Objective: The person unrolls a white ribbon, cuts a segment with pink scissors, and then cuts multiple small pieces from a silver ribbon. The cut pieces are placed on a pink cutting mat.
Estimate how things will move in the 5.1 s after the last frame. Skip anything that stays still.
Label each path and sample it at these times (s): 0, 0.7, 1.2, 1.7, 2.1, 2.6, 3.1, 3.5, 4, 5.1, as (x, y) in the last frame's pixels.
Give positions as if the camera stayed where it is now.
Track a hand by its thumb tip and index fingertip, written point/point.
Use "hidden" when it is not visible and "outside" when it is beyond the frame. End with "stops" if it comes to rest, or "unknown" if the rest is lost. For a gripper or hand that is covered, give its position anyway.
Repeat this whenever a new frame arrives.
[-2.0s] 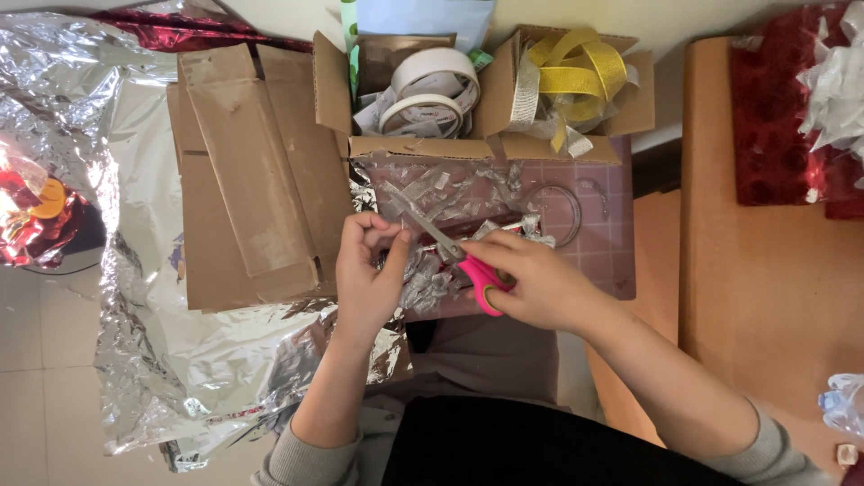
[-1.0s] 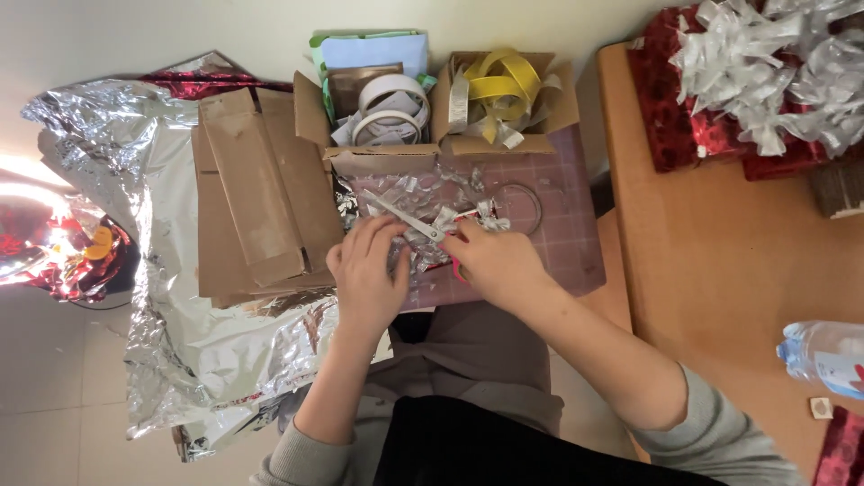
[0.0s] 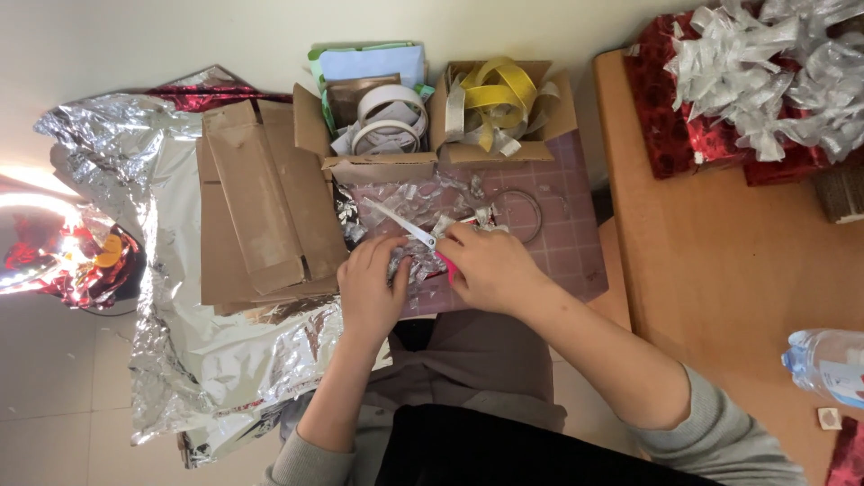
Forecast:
pink-handled scissors: (435, 247) (429, 231) (391, 324) (399, 316) (375, 314) (379, 314) (376, 310) (379, 308) (383, 308) (417, 279)
silver ribbon bows on a red base: (429, 246) (411, 263) (416, 254) (416, 252) (413, 251) (414, 251) (410, 252) (412, 252) (409, 247) (407, 246)
left hand: (408, 260)/(405, 242) (336, 291)/(330, 275) (335, 287)/(326, 272) (334, 283)/(325, 272) (334, 284)/(312, 269) (337, 286)/(311, 270) (332, 285)/(305, 270) (334, 284)/(309, 276) (334, 281)/(307, 287) (335, 297)/(316, 299)
right hand: (459, 277)/(446, 253) (452, 264)/(429, 223) (413, 367)/(386, 319) (412, 325)/(410, 341) (382, 345)/(371, 323) (385, 346)/(372, 319) (388, 341)/(373, 313) (391, 336)/(373, 312) (396, 339)/(378, 316) (432, 322)/(408, 285)

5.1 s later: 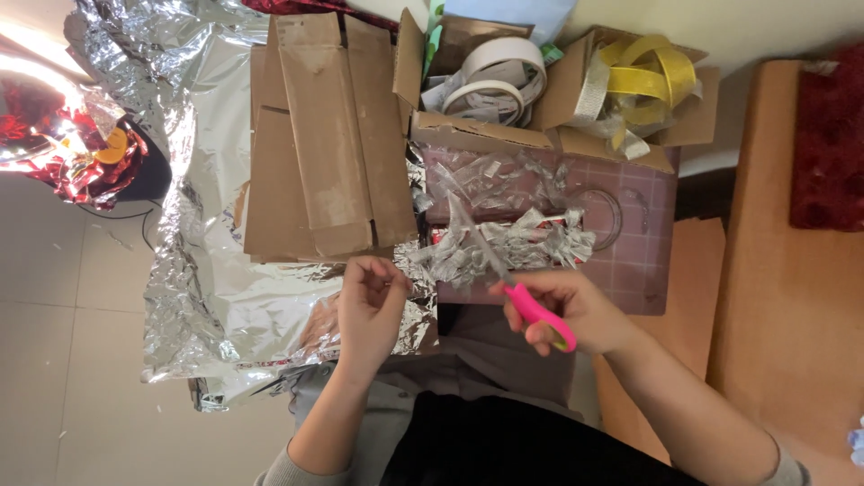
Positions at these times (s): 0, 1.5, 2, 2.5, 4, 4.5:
pink-handled scissors: (512, 288) (464, 317) (456, 320) (451, 322) (547, 252) (537, 254)
left hand: (400, 279)/(383, 279) (414, 271)/(415, 248) (425, 270)/(422, 249) (423, 271)/(422, 251) (472, 292)/(472, 261) (472, 280)/(472, 278)
right hand: (525, 342)/(497, 290) (487, 345)/(457, 346) (473, 346)/(447, 354) (459, 356)/(448, 356) (526, 289)/(526, 248) (510, 293)/(521, 248)

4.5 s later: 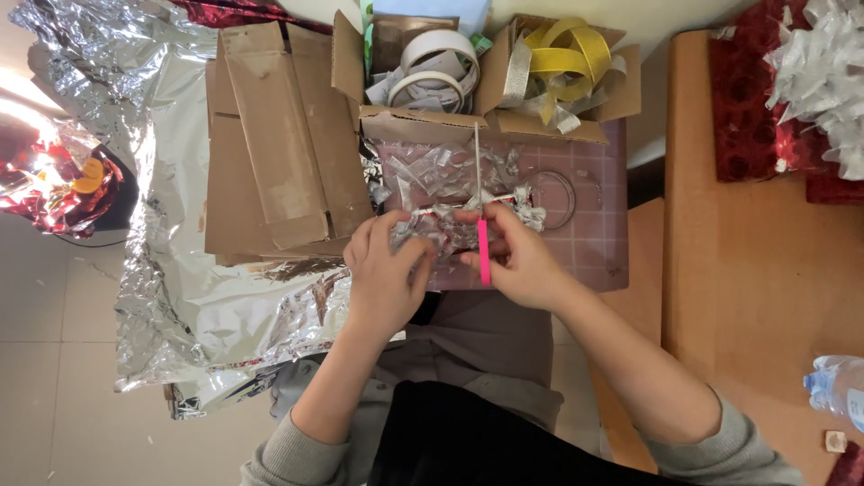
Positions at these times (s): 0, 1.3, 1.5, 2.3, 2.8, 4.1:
pink-handled scissors: (482, 223) (511, 266) (512, 274) (521, 284) (515, 282) (511, 283)
silver ribbon bows on a red base: (462, 227) (479, 219) (481, 217) (483, 218) (484, 217) (491, 211)
left hand: (427, 256)/(426, 253) (455, 250)/(447, 235) (447, 237)/(444, 235) (444, 228)/(436, 230) (442, 230)/(436, 232) (447, 233)/(446, 228)
right hand: (461, 262)/(468, 219) (498, 306)/(499, 260) (498, 319)/(496, 280) (530, 309)/(525, 318) (522, 302)/(513, 315) (515, 318)/(497, 301)

